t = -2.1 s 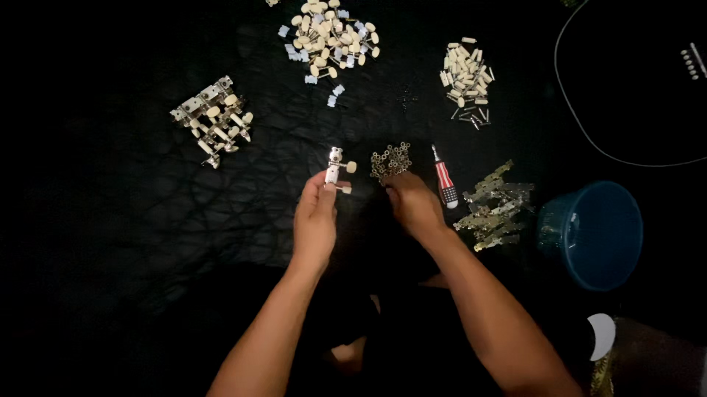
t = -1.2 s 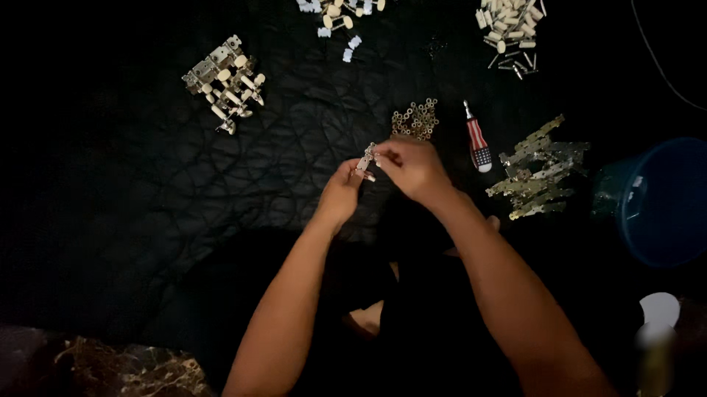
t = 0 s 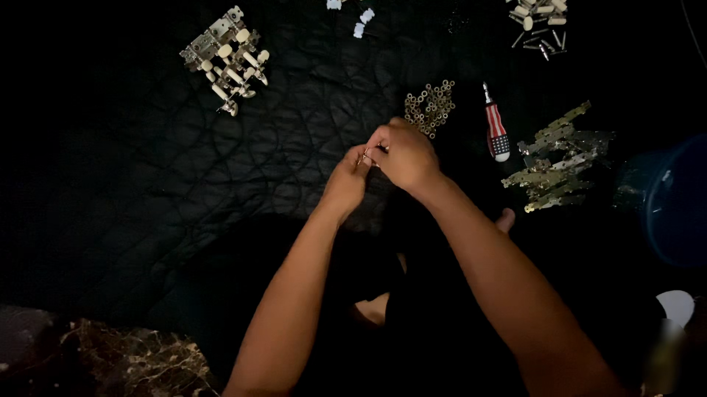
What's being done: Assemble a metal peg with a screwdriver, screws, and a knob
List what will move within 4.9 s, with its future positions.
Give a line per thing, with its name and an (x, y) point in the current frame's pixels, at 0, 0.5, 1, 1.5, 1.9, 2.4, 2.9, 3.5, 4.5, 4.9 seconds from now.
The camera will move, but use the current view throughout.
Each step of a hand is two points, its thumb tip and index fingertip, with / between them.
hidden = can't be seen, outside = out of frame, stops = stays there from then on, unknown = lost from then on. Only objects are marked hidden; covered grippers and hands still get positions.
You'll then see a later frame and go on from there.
tiny dark screw: hidden hidden hidden hidden (383, 128) hidden hidden hidden (373, 155) (372, 154)
right hand: (370, 152)/(372, 149) (459, 103)/(453, 98) (456, 47)/(461, 30) (459, 39)/(456, 41) (393, 123)/(392, 121) (373, 151)/(375, 149) (368, 153)/(372, 149) (370, 153)/(372, 152) (382, 134)/(378, 133) (487, 149)/(493, 129)

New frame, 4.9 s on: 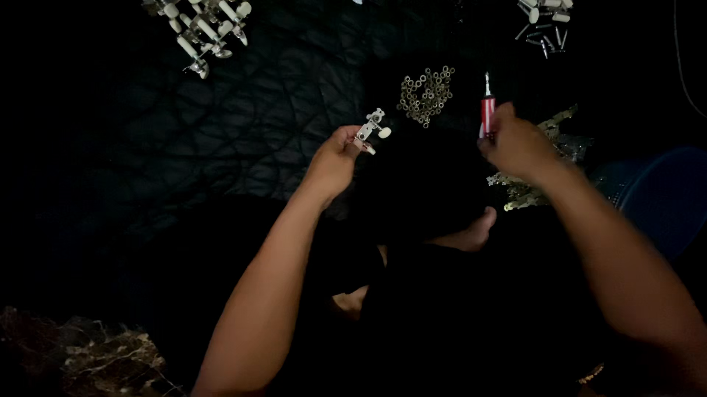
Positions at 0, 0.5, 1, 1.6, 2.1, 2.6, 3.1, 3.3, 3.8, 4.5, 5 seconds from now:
flag-patterned screwdriver: (488, 112) (426, 168) (384, 155) (387, 155) (386, 152) (381, 150) (378, 144) (378, 146) (373, 147) (369, 150) (372, 139)
right hand: (483, 143)/(490, 122) (472, 181)/(454, 164) (406, 173)/(410, 158) (404, 173)/(405, 157) (403, 172)/(403, 158) (397, 161)/(405, 156) (389, 151)/(391, 129) (384, 151)/(391, 123) (387, 136)/(400, 127) (383, 137)/(394, 122) (380, 130)/(391, 105)

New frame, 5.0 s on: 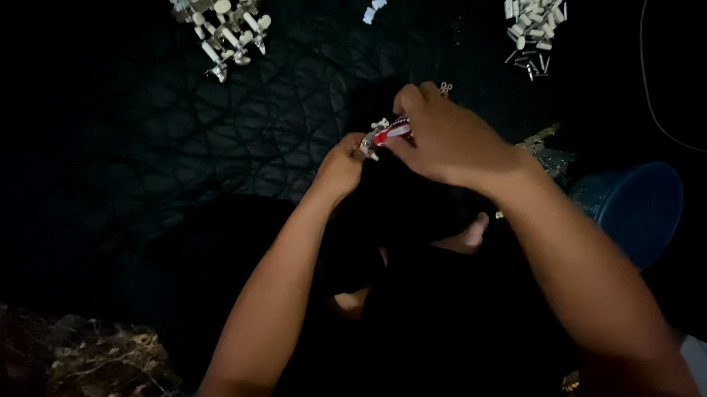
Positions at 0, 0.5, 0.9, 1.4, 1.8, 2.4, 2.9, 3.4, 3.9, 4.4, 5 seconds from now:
flag-patterned screwdriver: (392, 132) (386, 143) (390, 140) (391, 137) (392, 131) (396, 134) (391, 139) (392, 138) (391, 150) (386, 152) (382, 147)
right hand: (390, 132)/(399, 111) (390, 138)/(400, 127) (399, 132)/(408, 129) (388, 144)/(396, 116) (394, 139)/(397, 115) (400, 147)/(404, 117) (394, 139)/(403, 125) (391, 136)/(397, 119) (392, 160)/(393, 141) (399, 131)/(414, 132) (388, 154)/(394, 137)

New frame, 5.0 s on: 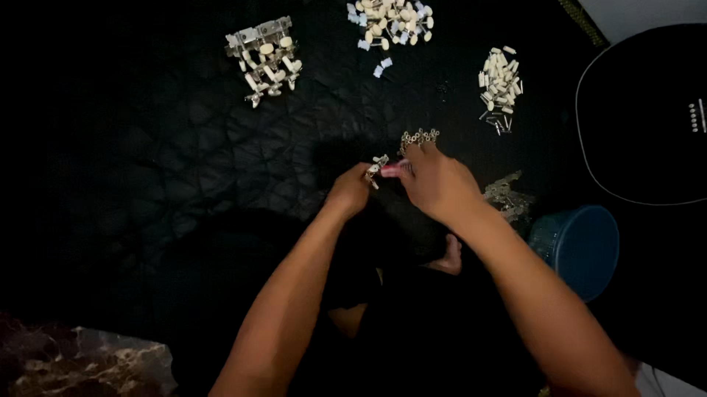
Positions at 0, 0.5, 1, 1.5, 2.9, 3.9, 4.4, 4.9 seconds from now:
metal tuner plate with cream knobs: (376, 170) (374, 171) (375, 171) (376, 170) (379, 175) (383, 159) (405, 157) (409, 158)
flag-patterned screwdriver: (394, 169) (394, 176) (400, 185) (394, 193) (402, 190) (452, 172) (465, 165) (465, 165)
small brass gear: hidden hidden hidden hidden hidden (378, 165) (401, 162) (398, 161)
tiny dark screw: hidden hidden hidden hidden hidden (378, 165) (401, 162) (398, 161)
left hand: (367, 180)/(375, 172) (368, 178)/(378, 168) (365, 179)/(374, 170) (366, 182)/(374, 172) (369, 180)/(374, 172) (376, 171)/(382, 161) (397, 170)/(408, 155) (392, 172)/(399, 154)
right hand: (400, 174)/(403, 162) (391, 172)/(408, 168) (402, 195)/(412, 184) (393, 197)/(402, 196) (405, 200)/(408, 193) (450, 179)/(443, 180) (441, 167)/(438, 166) (430, 171)/(429, 167)

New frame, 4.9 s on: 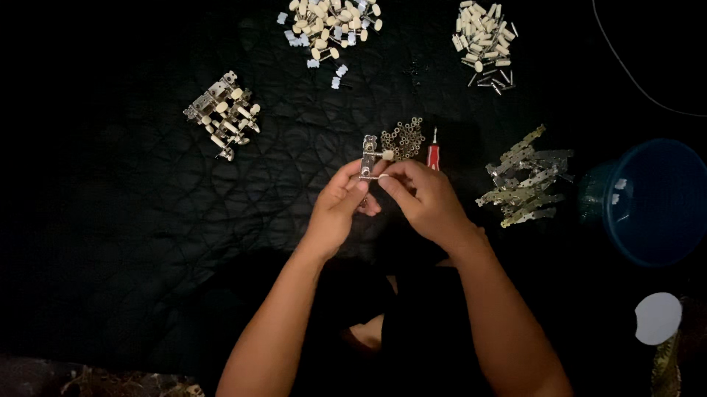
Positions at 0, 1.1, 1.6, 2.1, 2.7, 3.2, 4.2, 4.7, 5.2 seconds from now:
metal tuner plate with cream knobs: (367, 168) (357, 166) (353, 162) (371, 179) (345, 174) (343, 168) (379, 194) (364, 173) (365, 169)
cream knob with worm shaft: hidden hidden hidden hidden hidden hidden (409, 203) (392, 216) (369, 226)
small brass gear: (366, 171) (356, 164) (351, 161) hidden hidden hidden hidden (362, 173) (363, 169)
tiny dark screw: (366, 171) (356, 164) (351, 161) hidden hidden hidden hidden hidden hidden
left hand: (361, 184)/(367, 163) (358, 182)/(356, 158) (359, 176)/(351, 156) (382, 193)/(336, 141) (355, 169)/(355, 170) (341, 167)/(346, 153) (373, 182)/(377, 175) (358, 177)/(345, 173) (358, 184)/(359, 170)
right hand: (380, 180)/(382, 174) (367, 203)/(374, 194) (378, 189)/(377, 178) (409, 174)/(401, 167) (350, 104)/(347, 95) (355, 69)/(346, 63) (413, 206)/(412, 192) (395, 220)/(390, 211) (371, 232)/(365, 225)

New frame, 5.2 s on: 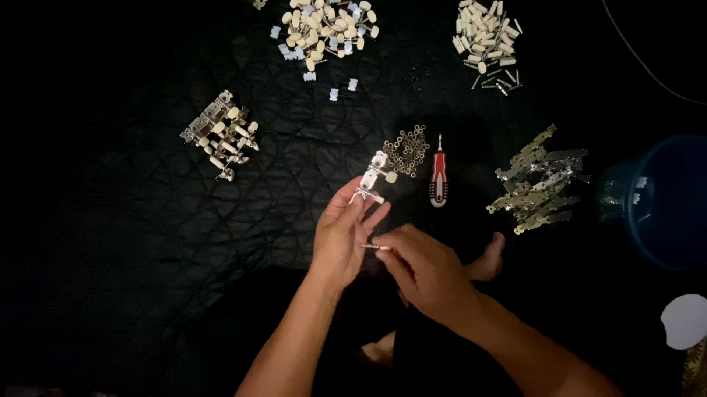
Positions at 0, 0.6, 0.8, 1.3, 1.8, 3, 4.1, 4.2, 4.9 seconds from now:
metal tuner plate with cream knobs: (369, 184) (376, 190) (385, 193) (396, 202) (399, 210) (398, 212) (394, 229) (395, 227) (373, 213)
cream knob with worm shaft: (376, 247) (380, 231) (379, 229) (379, 231) (378, 234) (375, 231) (396, 222) (395, 216) (350, 202)
small brass gear: (367, 184) (375, 189) (382, 197) hidden hidden hidden hidden hidden hidden
left hand: (362, 200)/(362, 184) (364, 216)/(364, 188) (368, 230)/(369, 193) (378, 238)/(385, 197) (377, 243)/(387, 208) (375, 235)/(385, 215) (395, 234)/(389, 219) (397, 227)/(385, 211) (362, 200)/(358, 180)
right hand: (378, 254)/(371, 246) (390, 235)/(389, 222) (392, 232)/(391, 220) (387, 232)/(390, 224) (386, 234)/(389, 234) (378, 242)/(387, 244) (406, 239)/(401, 224) (405, 236)/(398, 219) (437, 157)/(442, 146)

